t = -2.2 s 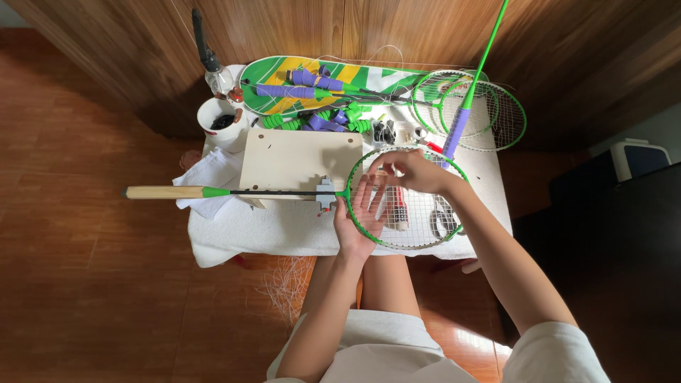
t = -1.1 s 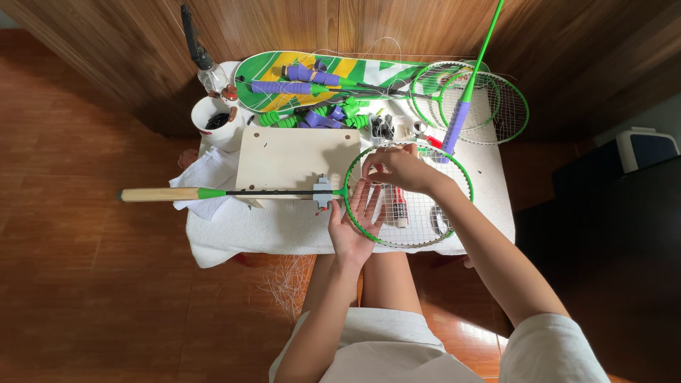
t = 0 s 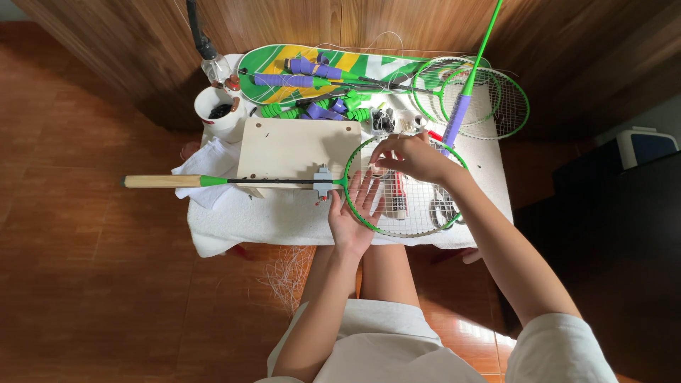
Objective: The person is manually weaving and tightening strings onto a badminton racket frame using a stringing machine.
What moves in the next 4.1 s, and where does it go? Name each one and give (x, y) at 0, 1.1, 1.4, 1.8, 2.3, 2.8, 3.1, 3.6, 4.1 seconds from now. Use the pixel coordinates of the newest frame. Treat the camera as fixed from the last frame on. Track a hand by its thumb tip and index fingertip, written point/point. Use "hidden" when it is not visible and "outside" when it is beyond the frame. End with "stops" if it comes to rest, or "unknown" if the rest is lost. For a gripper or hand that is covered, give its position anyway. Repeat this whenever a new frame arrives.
thin white racket string: (371, 168) (364, 178) (359, 186) (408, 225) (465, 257) (397, 181) (380, 183) (372, 179) (371, 180)
left hand: (330, 189)/(359, 172) (330, 190)/(364, 180) (337, 190)/(363, 178) (337, 190)/(367, 177) (339, 193)/(369, 181) (338, 193)/(367, 180) (337, 192)/(367, 181) stops
right hand: (377, 169)/(374, 165) (367, 181)/(366, 180) (377, 188)/(372, 190) (411, 238)/(411, 222) (469, 262)/(467, 254) (402, 189)/(399, 180) (383, 184)/(382, 182) (373, 184)/(375, 175) (374, 186)/(372, 175)

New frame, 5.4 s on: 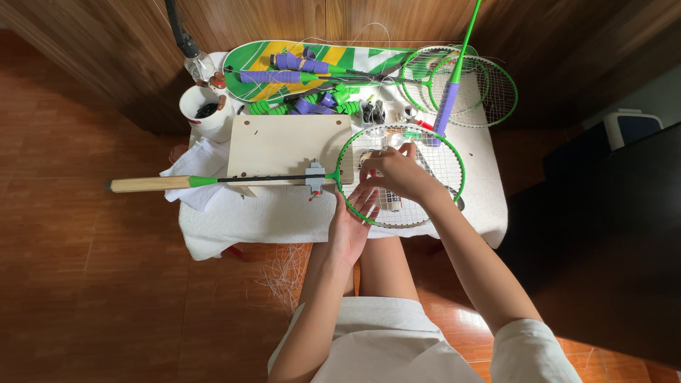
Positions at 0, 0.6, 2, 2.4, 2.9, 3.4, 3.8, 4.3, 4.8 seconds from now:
thin white racket string: (363, 182) (363, 187) (360, 194) (360, 197) (359, 198) (356, 206) (358, 209) (380, 229) (366, 209)
left hand: (335, 192)/(365, 183) (332, 202)/(355, 189) (333, 211)/(358, 199) (337, 213)/(357, 201) (340, 209)/(356, 200) (340, 208)/(356, 202) (344, 205)/(361, 202) (350, 206)/(370, 203) (349, 208)/(367, 201)
right hand: (365, 185)/(366, 184) (363, 192)/(371, 185) (362, 203)/(360, 190) (365, 198)/(363, 195) (364, 198)/(361, 195) (367, 200)/(361, 202) (366, 203)/(363, 200) (388, 230)/(385, 228) (376, 206)/(371, 199)

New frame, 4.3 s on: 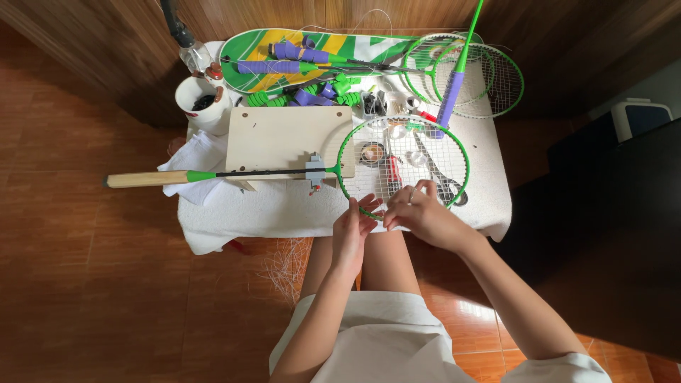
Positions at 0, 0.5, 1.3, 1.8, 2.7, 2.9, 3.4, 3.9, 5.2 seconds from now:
thin white racket string: (383, 223) (369, 203) (366, 204) (366, 205) (371, 210) (370, 211) (369, 213) (380, 213) (378, 210)
left hand: (352, 200)/(373, 197) (351, 201)/(369, 195) (355, 210)/(369, 202) (353, 214)/(365, 203) (345, 214)/(372, 207) (346, 215)/(363, 203) (358, 212)/(367, 204) (361, 212)/(370, 207) (362, 213)/(373, 211)
right hand: (391, 224)/(389, 222) (379, 200)/(374, 193) (370, 204)/(359, 188) (373, 194)/(356, 184) (382, 211)/(372, 204) (379, 219)/(375, 209) (378, 215)/(375, 209) (393, 214)/(390, 208) (387, 207)/(385, 206)

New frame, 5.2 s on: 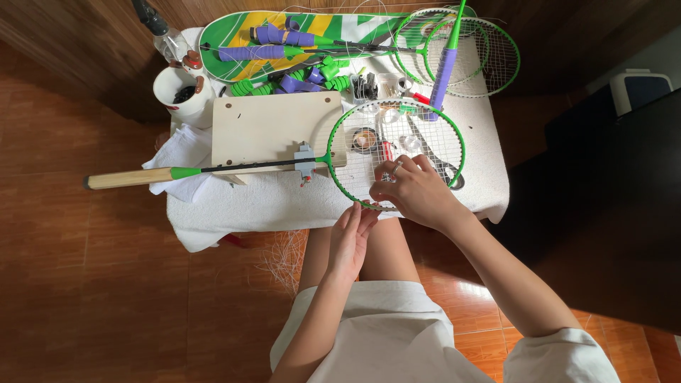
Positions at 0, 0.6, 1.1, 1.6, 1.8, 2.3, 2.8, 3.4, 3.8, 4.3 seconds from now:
thin white racket string: (370, 202) (371, 203) (368, 204) (371, 204) (370, 203) (367, 202) (369, 203) (365, 221) (366, 220) (379, 227)
right hand: (379, 199)/(377, 199) (386, 201)/(379, 201) (385, 199)/(372, 200) (387, 202)/(381, 197) (389, 200)/(381, 197) (385, 198)/(376, 194) (390, 200)/(376, 197) (387, 214)/(374, 209) (381, 240)/(367, 234) (387, 241)/(386, 239)

